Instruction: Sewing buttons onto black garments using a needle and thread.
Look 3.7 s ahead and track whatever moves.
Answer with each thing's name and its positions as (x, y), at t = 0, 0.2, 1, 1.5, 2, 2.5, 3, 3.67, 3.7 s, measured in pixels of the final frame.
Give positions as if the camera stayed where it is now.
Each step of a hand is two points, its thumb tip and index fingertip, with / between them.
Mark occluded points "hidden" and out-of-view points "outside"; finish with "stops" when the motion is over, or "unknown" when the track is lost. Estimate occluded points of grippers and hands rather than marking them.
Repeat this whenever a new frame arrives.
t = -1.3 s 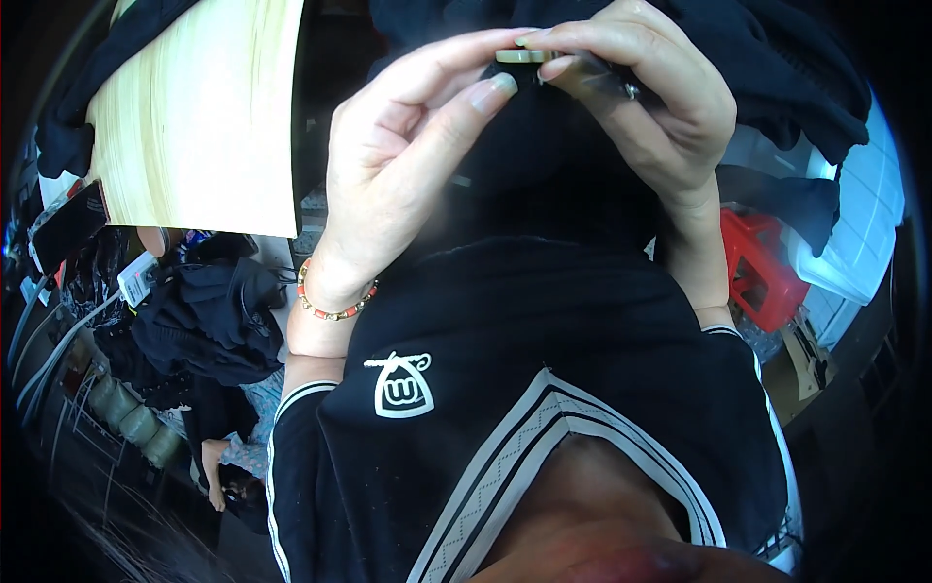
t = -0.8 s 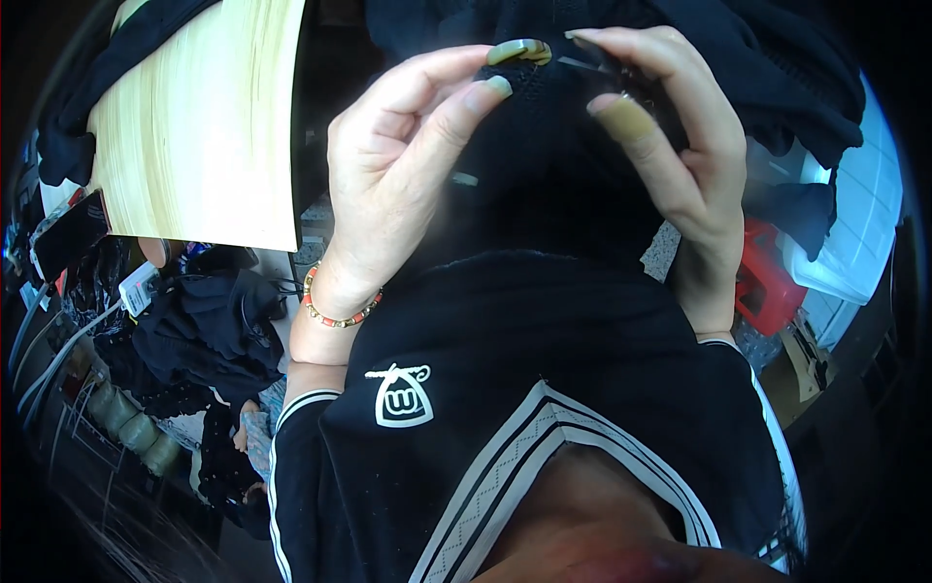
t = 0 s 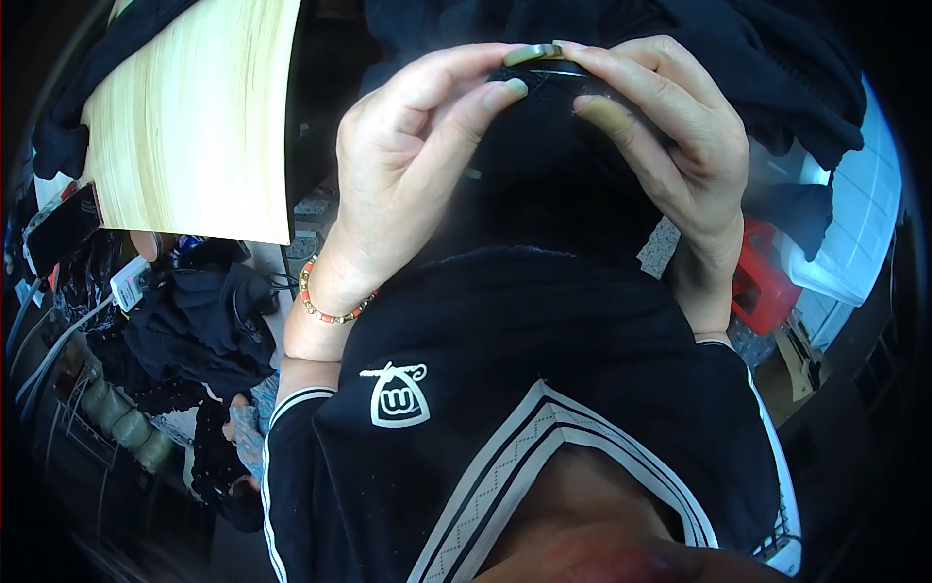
black knit garment with buttons: (536, 153) (536, 157) (520, 152) (530, 134) (532, 143) (515, 149) (505, 148) stops
small metal thread snips: (585, 79) (590, 79) hidden hidden (642, 37) (568, 93) (558, 83) (542, 75) (543, 73)
left hand: (499, 93)/(508, 47) (505, 99)/(517, 56) (445, 40)/outside (416, 72)/(421, 15) (450, 98)/(471, 25) (447, 59)/(478, 39) (445, 61)/(478, 42) (458, 66)/(487, 44) (452, 63)/(483, 41)
right hand: (590, 116)/(568, 59) (592, 113)/(573, 60) (492, 46)/(520, 52) outside (553, 45)/outside (565, 132)/(552, 62) (559, 117)/(540, 55) (546, 108)/(525, 55) (543, 105)/(522, 48)

